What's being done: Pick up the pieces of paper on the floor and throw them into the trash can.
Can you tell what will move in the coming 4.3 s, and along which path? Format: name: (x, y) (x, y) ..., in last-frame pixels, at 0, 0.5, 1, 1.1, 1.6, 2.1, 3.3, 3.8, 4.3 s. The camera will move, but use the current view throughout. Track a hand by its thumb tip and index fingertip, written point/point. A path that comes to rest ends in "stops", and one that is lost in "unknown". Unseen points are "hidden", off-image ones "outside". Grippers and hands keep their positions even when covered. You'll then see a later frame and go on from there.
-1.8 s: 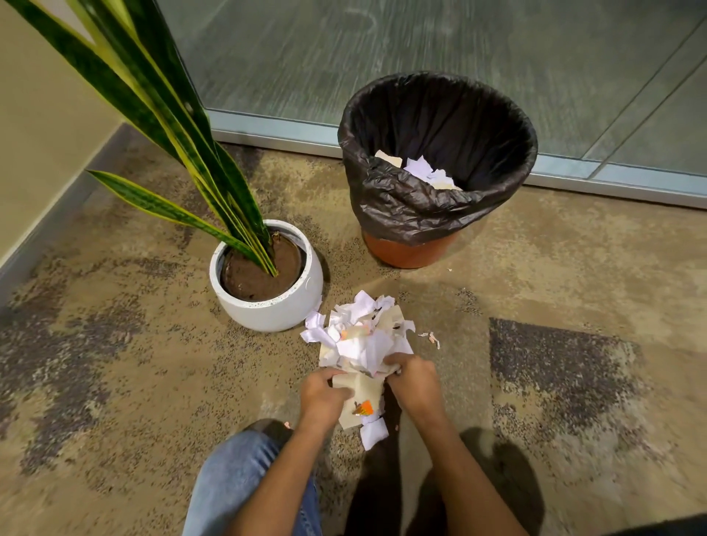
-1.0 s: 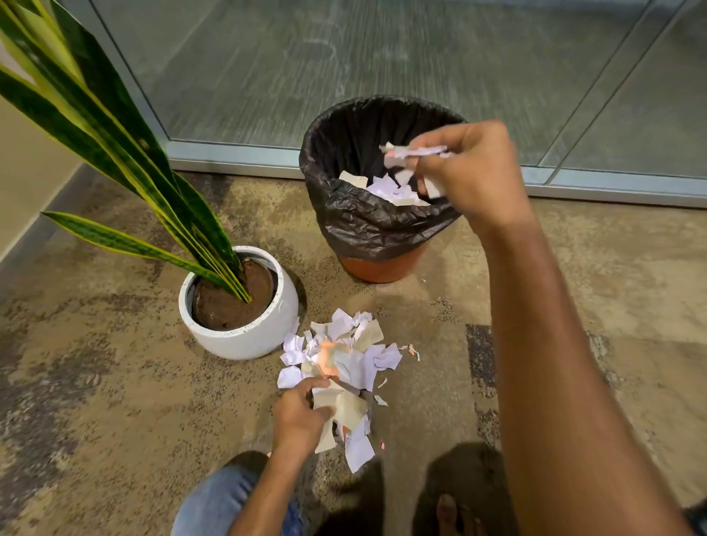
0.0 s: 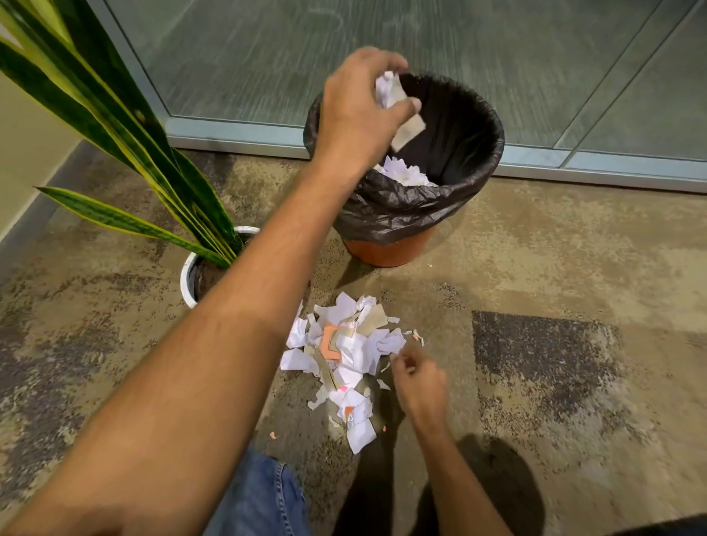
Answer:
handful of orange and white paper scraps: (342, 346) (340, 350) (332, 362) (330, 360) (355, 304) (401, 114) hidden hidden hidden
handful of white paper scraps: hidden hidden (352, 317) (352, 317) (352, 317) (352, 317) (335, 333) (348, 355) (349, 323)
left hand: (410, 110)/(400, 81) (315, 379)/(303, 343) (321, 375)/(324, 346) (316, 373)/(320, 359) (328, 310)/(328, 296) (351, 98)/(368, 87) (333, 359)/(326, 310) (322, 365)/(325, 351) (314, 341)/(330, 329)
right hand: (390, 360)/(395, 355) (357, 402)/(367, 343) (340, 365)/(333, 340) (347, 360)/(342, 348) (385, 285)/(379, 279) (421, 91)/(423, 71) (344, 330)/(335, 306) (368, 357)/(365, 323) (371, 326)/(367, 318)

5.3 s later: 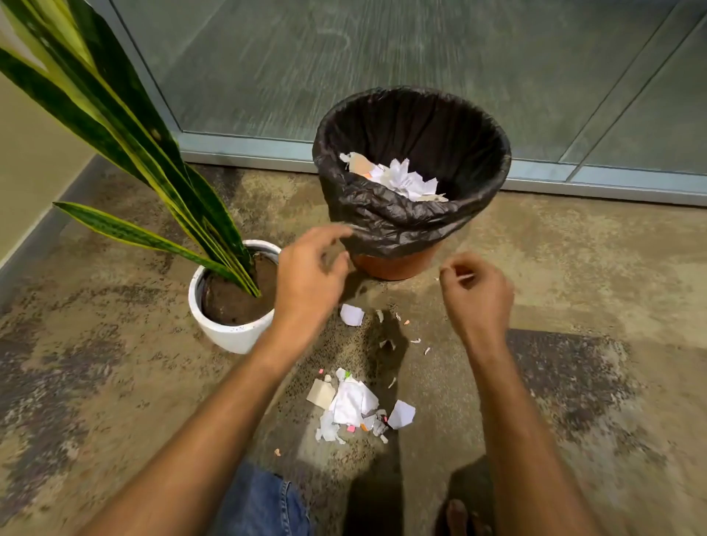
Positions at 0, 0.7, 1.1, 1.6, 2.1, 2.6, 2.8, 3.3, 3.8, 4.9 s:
crumpled white paper with scraps: (352, 404) (339, 395) (339, 374) (398, 124) hidden hidden hidden hidden hidden hidden
left hand: (343, 254)/(351, 225) (340, 427)/(325, 373) (343, 391)/(341, 378) (387, 168)/(379, 138) (325, 336)/(332, 329) (275, 437)/(272, 424) (277, 433)/(283, 429) (313, 396)/(322, 386) (319, 376)/(322, 366) (357, 209)/(369, 186)
right hand: (441, 265)/(438, 259) (342, 410)/(337, 367) (350, 371)/(349, 372) (410, 165)/(411, 148) (395, 274)/(396, 276) (388, 427)/(381, 424) (366, 427)/(361, 430) (347, 397)/(345, 392) (344, 376)/(324, 355) (428, 170)/(415, 145)

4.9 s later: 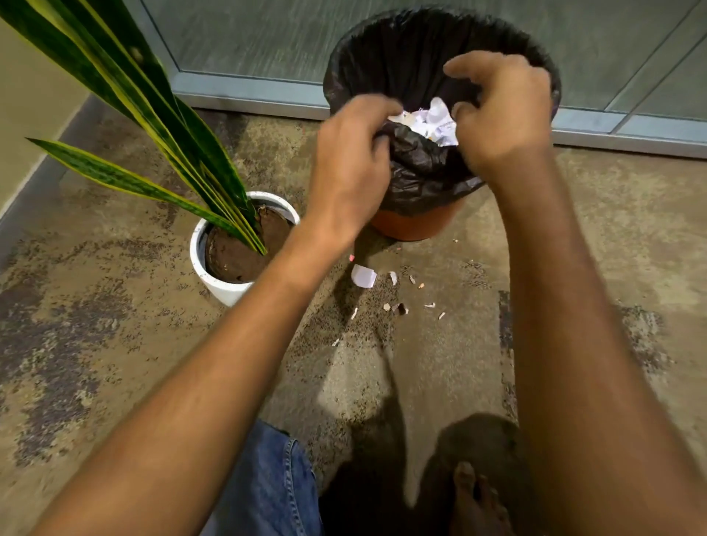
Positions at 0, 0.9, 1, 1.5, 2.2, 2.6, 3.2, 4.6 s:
square white paper scrap: (363, 276) (388, 186) (391, 175) (420, 66) hidden hidden hidden hidden
left hand: (375, 151)/(391, 122) (327, 346)/(350, 321) (323, 354)/(341, 334) (358, 238)/(368, 231) (355, 316)/(333, 276) (356, 304)/(327, 275) (365, 318)/(338, 281) (364, 316)/(338, 286)
right hand: (464, 103)/(449, 69) (366, 286)/(360, 281) (364, 292)/(360, 291) (420, 58)/(405, 46) (431, 285)/(469, 274) (409, 269)/(442, 241) (409, 269)/(444, 247) (418, 251)/(425, 251)

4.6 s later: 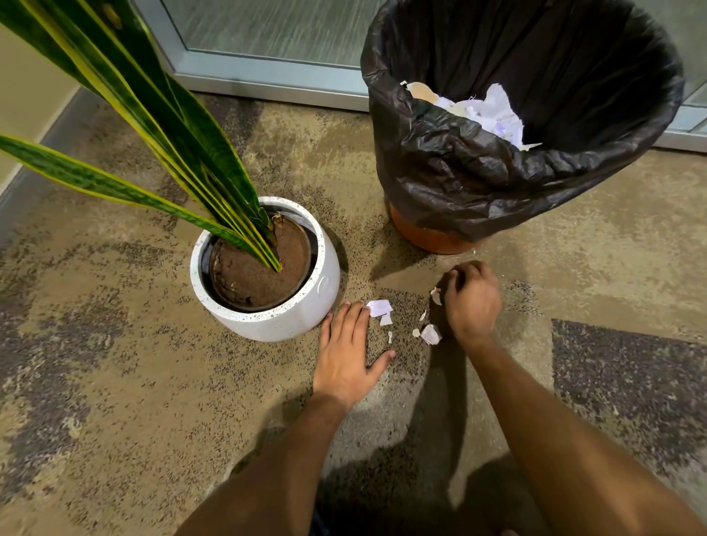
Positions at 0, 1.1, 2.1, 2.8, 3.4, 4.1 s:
bunch of small paper scraps: (402, 320) (416, 334) (433, 356) (534, 360) hidden hidden
tiny white paper sliver: hidden hidden hidden hidden (366, 367) (355, 338)
tiny white paper bits: hidden hidden hidden (467, 357) (467, 357) (453, 340)
left hand: (392, 345)/(361, 306) (394, 346)/(360, 299) (388, 332)/(408, 298) (445, 266)/(450, 259) (452, 86)/(476, 39) (352, 348)/(348, 326)
right hand: (457, 268)/(464, 267) (428, 313)/(439, 293) (427, 346)/(417, 318) (455, 262)/(453, 247) (637, 63)/(593, 38) (454, 339)/(450, 326)

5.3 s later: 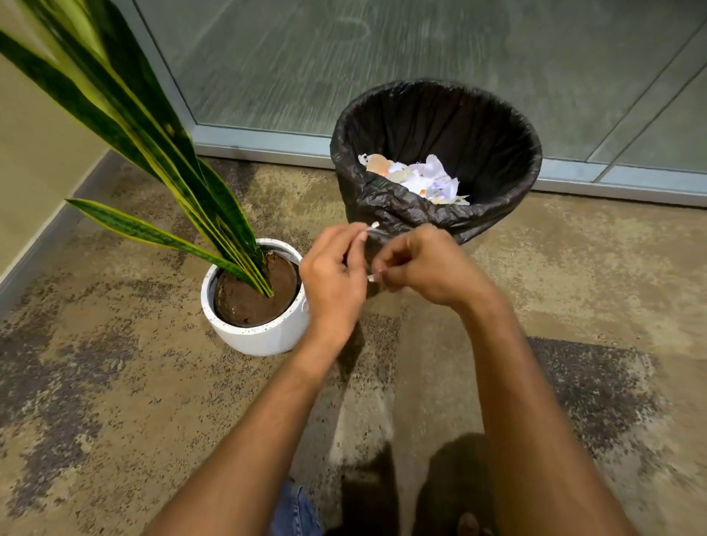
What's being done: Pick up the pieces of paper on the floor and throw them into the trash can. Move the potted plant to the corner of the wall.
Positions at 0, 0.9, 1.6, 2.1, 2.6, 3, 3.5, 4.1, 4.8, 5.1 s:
snake plant in white pot: (258, 292) (258, 292) (258, 292) (258, 292) (261, 295) (265, 292) (265, 292) (208, 327) hidden hidden
left hand: (356, 235)/(362, 227) (368, 147)/(359, 95) outside (174, 284)/(138, 258) (231, 311)/(193, 284) (230, 298)/(201, 285) (230, 313)/(208, 282) (140, 361)/(126, 310) unknown
right hand: (382, 279)/(375, 278) (527, 116)/(483, 109) (303, 167)/(323, 161) (255, 269)/(257, 226) (267, 288)/(267, 245) (270, 270)/(278, 235) (274, 275)/(276, 242) (206, 306)/(215, 259) unknown

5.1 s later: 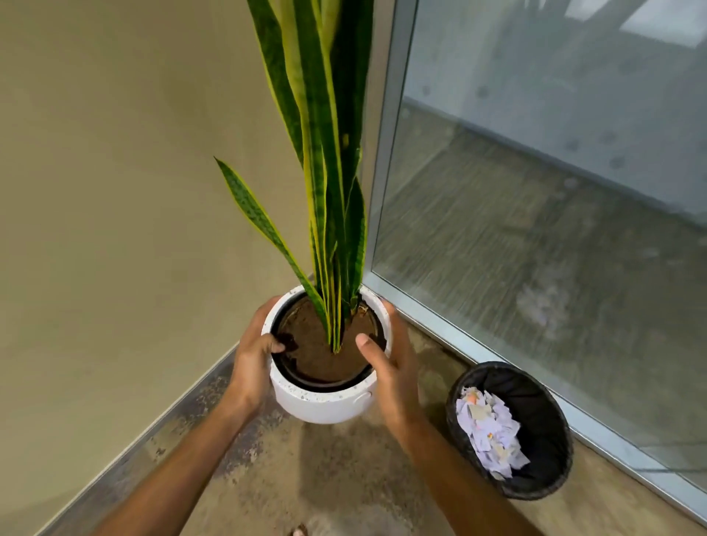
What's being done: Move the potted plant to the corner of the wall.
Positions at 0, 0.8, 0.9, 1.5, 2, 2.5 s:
snake plant in white pot: (327, 347) (334, 236) (341, 233) (332, 274) (330, 308) (328, 321)
left hand: (279, 344)/(291, 296) (303, 230)/(317, 207) (310, 229)/(324, 206) (310, 269)/(318, 255) (299, 366)/(298, 372) (294, 385)/(289, 394)
right hand: (355, 329)/(372, 292) (358, 230)/(375, 214) (363, 231)/(379, 214) (350, 272)/(357, 261) (344, 302)/(348, 292) (339, 316)/(346, 302)

